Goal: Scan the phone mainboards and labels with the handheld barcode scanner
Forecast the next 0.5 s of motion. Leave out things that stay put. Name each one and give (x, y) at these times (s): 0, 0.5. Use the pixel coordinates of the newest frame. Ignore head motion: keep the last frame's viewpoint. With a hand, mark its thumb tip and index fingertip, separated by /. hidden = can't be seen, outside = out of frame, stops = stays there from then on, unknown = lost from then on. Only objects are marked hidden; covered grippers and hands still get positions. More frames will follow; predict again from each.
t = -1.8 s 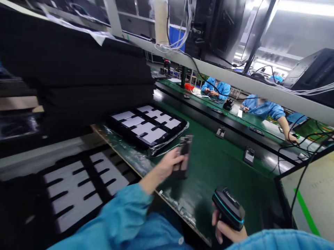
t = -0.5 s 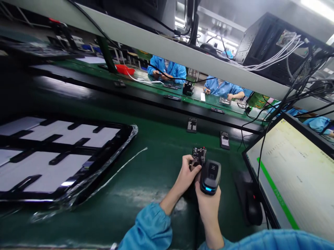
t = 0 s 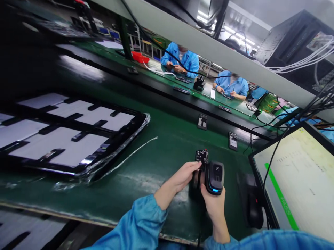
black handheld barcode scanner: (214, 178) (220, 197)
phone with exposed mainboard: (200, 169) (195, 175)
left hand: (203, 162)/(203, 170) (200, 162)/(194, 151)
right hand: (203, 184)/(206, 179) (206, 196)/(209, 196)

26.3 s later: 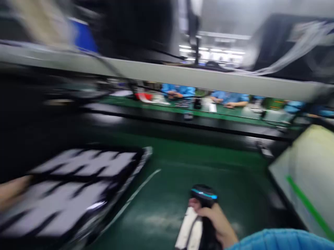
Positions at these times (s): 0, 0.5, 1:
phone with exposed mainboard: (190, 229) (194, 229) (198, 228)
white-labelled phone battery: hidden (189, 182) (176, 181)

